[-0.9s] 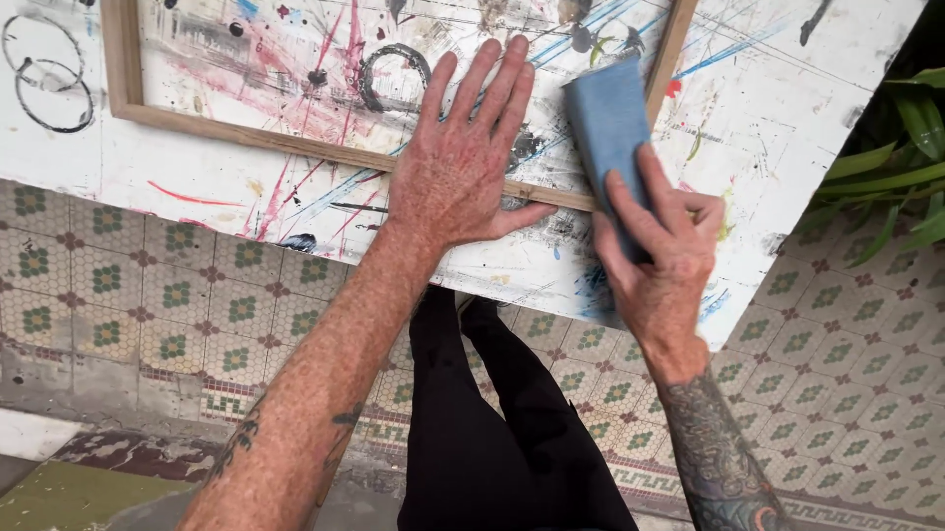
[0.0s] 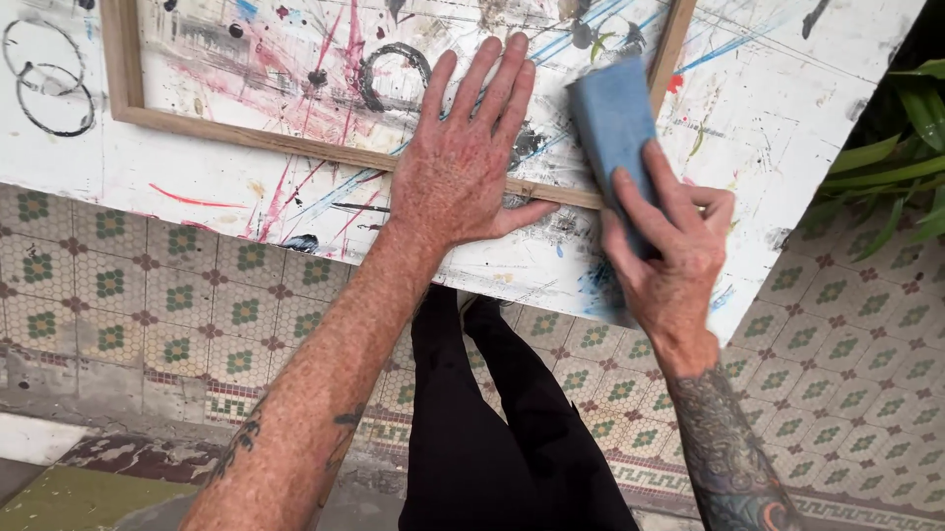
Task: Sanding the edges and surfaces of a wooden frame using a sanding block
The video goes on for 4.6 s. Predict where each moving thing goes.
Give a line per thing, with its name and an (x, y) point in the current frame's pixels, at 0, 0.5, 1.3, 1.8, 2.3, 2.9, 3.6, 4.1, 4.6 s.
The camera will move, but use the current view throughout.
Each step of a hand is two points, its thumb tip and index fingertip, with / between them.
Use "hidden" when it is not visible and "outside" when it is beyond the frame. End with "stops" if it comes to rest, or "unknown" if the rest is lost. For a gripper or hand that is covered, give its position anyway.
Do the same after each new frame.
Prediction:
blue sanding block: (625, 155) (659, 181) (622, 204) (614, 158) (661, 154) (661, 140) (586, 170) (654, 137) (608, 195)
right hand: (605, 206)/(617, 173) (641, 234)/(660, 195) (616, 258)/(622, 223) (601, 220)/(612, 173) (643, 214)/(656, 166) (632, 197)/(651, 150) (576, 234)/(588, 190) (623, 191)/(641, 151) (595, 255)/(615, 212)

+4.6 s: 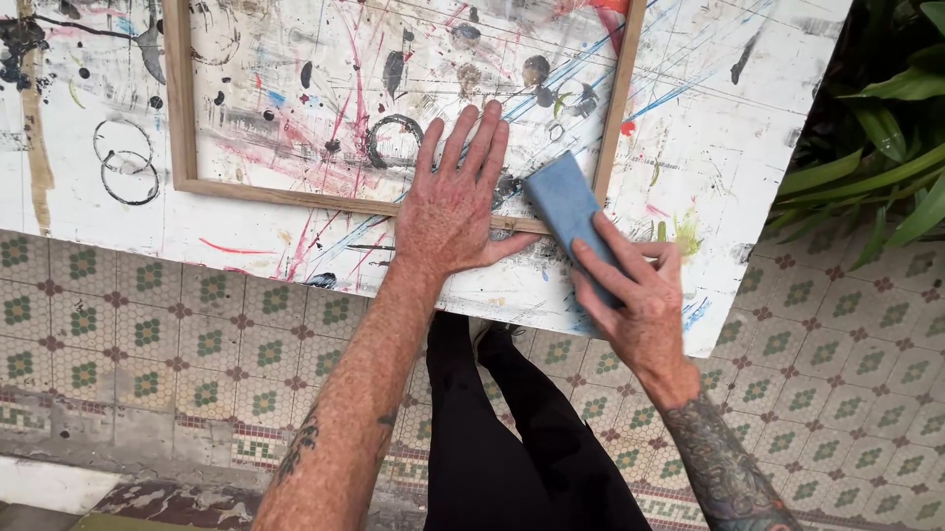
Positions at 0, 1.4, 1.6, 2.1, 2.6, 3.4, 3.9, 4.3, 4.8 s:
blue sanding block: (577, 226) (585, 184) (611, 212) (566, 215) (594, 172) (608, 208) (564, 208) (601, 197) (551, 187)
right hand: (573, 278)/(583, 240) (574, 233)/(583, 199) (607, 256)/(612, 224) (564, 266)/(566, 233) (586, 222)/(592, 190) (608, 255)/(611, 224) (566, 262)/(564, 232) (594, 243)/(600, 213) (545, 236)/(546, 202)

